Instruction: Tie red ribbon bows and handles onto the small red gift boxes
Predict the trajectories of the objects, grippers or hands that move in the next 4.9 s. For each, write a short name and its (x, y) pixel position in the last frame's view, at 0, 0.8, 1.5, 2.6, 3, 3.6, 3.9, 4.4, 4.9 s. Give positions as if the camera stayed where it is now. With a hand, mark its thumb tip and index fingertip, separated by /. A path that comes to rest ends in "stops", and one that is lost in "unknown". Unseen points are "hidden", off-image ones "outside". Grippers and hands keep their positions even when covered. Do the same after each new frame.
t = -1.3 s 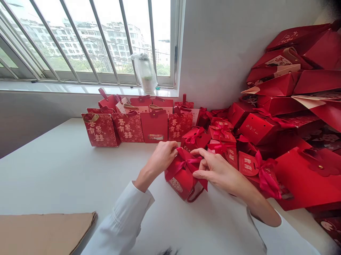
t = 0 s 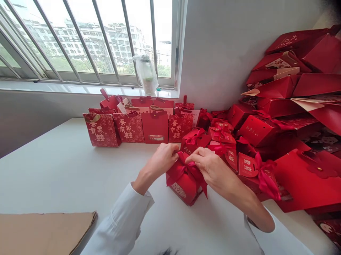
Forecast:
small red gift box with ribbon bow and cord handles: (186, 181) (186, 181) (187, 183) (186, 183) (180, 175) stops
left hand: (174, 155)/(173, 159) (172, 155)/(172, 159) (173, 178)/(166, 174) (192, 156)/(180, 163) (179, 146)/(172, 148) (179, 152)/(183, 151) (179, 151)/(183, 153) (176, 147)/(179, 150) (174, 150)/(177, 150)
right hand: (199, 163)/(185, 166) (204, 162)/(188, 166) (205, 164)/(192, 159) (190, 189)/(195, 190) (196, 175)/(200, 181) (193, 171)/(197, 177) (191, 173)/(197, 178) (189, 175)/(196, 180) (197, 175)/(203, 181)

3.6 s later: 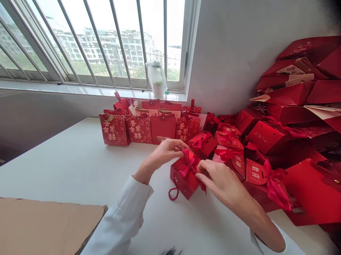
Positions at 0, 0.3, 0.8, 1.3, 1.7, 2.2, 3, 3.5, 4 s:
left hand: (187, 154)/(190, 153) (186, 153)/(190, 155) (183, 149)/(186, 152) (181, 151)/(185, 152) (183, 149)/(183, 151) (185, 153)/(187, 153) stops
right hand: (200, 173)/(204, 180) (198, 175)/(204, 181) (196, 177)/(202, 182) (204, 178)/(210, 184) (202, 182)/(207, 190) (195, 178)/(204, 183) (206, 183)/(210, 189) (209, 185)/(212, 188) (204, 181)/(211, 188)

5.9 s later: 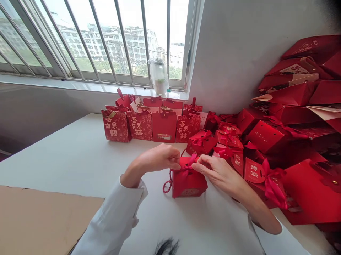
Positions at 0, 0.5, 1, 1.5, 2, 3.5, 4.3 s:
left hand: (179, 166)/(172, 168) (183, 159)/(175, 161) (187, 152)/(174, 161) (181, 158)/(181, 160) (179, 154)/(182, 157) (179, 155)/(181, 158) (176, 155)/(180, 153)
right hand: (192, 163)/(203, 174) (193, 167)/(198, 174) (193, 169)/(202, 175) (189, 164)/(188, 167) (187, 167)/(186, 171) (201, 164)/(195, 154) (205, 169)/(199, 159)

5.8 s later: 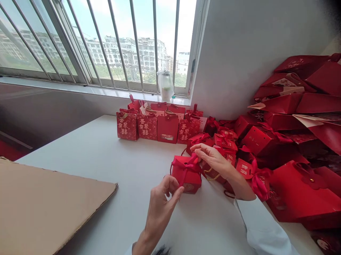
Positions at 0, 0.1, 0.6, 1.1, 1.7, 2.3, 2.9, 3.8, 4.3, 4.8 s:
left hand: (182, 186)/(178, 193) (181, 185)/(177, 193) (175, 175)/(171, 179) (178, 183)/(175, 186) (175, 187)/(176, 189) (180, 167)/(181, 168) (187, 164)/(188, 167) (186, 163)/(187, 154) (185, 166)/(187, 158) (185, 166)/(188, 154)
right hand: (194, 151)/(191, 151) (194, 158)/(190, 153) (197, 158)/(191, 158) (195, 155)/(188, 153) (194, 154)/(188, 152) (192, 154)/(187, 154) (194, 156)/(186, 156) (193, 158)/(186, 157) (193, 158)/(185, 155) (194, 159)/(185, 152)

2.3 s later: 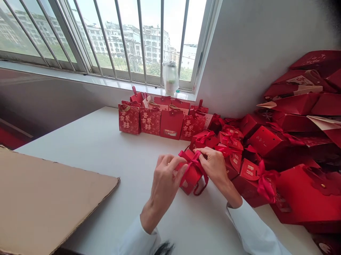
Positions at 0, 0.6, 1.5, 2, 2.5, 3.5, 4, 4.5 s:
left hand: (186, 165)/(187, 166) (192, 162)/(193, 165) (191, 161)/(193, 151) (190, 164)/(193, 156) (189, 164)/(193, 152) (185, 148)/(185, 151) (184, 154)/(184, 153) (176, 150)/(182, 152)
right hand: (198, 152)/(192, 151) (199, 154)/(191, 153) (198, 155)/(190, 154) (198, 156)/(190, 152) (199, 157)/(189, 149) (198, 154)/(196, 161) (198, 155)/(195, 162) (199, 156)/(192, 155)

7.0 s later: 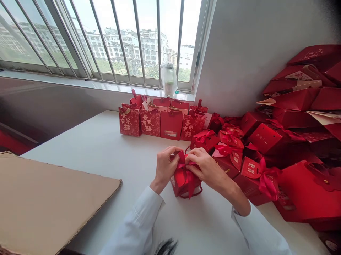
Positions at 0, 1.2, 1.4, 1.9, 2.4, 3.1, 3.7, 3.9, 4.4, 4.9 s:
small red gift box with ribbon bow and cord handles: (186, 176) (186, 175) (185, 178) (179, 170) (198, 164) (197, 163) (199, 149) (204, 151) (201, 158) (211, 163)
left hand: (178, 155)/(185, 155) (176, 153)/(182, 154) (174, 156)/(178, 156) (170, 154)/(171, 153) (167, 127)/(168, 123) (179, 166)/(178, 163) (174, 120)/(173, 119) (175, 119)/(182, 108) (201, 118)/(215, 117) (201, 167)/(197, 119)
right hand: (188, 164)/(185, 167) (208, 178)/(210, 181) (208, 192)/(216, 190) (197, 159)/(200, 166) (225, 135)/(218, 131) (225, 138)/(218, 133) (240, 128)/(235, 124) (246, 127)/(237, 123) (220, 138)/(213, 130) (227, 135)/(229, 128)

